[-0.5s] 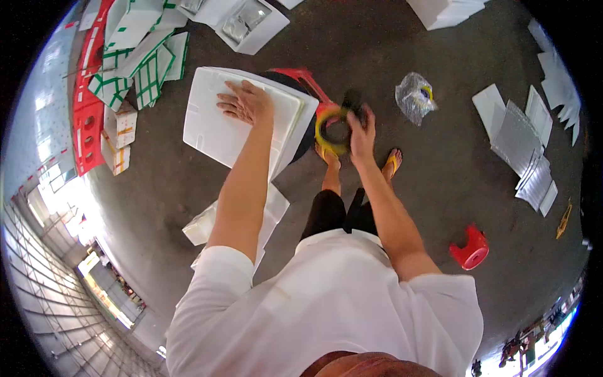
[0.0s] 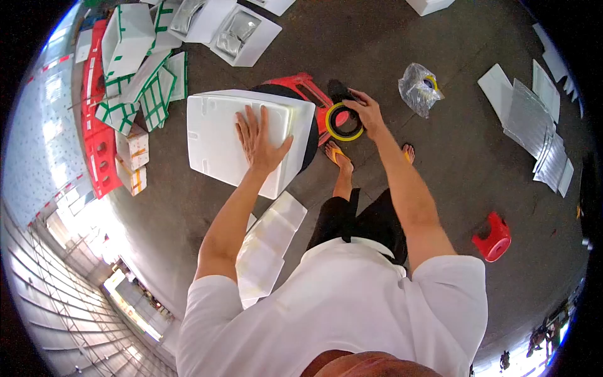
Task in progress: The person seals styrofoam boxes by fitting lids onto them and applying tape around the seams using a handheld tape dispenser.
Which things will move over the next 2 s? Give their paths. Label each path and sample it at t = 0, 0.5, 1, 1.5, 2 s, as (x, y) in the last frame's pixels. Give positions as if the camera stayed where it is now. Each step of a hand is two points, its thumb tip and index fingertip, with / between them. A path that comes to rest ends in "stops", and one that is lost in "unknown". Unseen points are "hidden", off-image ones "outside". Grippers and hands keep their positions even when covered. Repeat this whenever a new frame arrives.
white styrofoam box with lid: (249, 139) (248, 132) (243, 144) (254, 150) (266, 136)
tape dispenser with yellow roll: (344, 114) (333, 103) (313, 115) (343, 165) (356, 164)
left hand: (289, 139)/(262, 108) (287, 130)/(262, 101) (254, 124)/(223, 110) (234, 109)/(205, 115) (276, 103)/(236, 94)
right hand: (349, 98)/(353, 87) (327, 103)/(318, 93) (306, 107)/(301, 96) (339, 161)/(331, 146) (351, 158)/(344, 143)

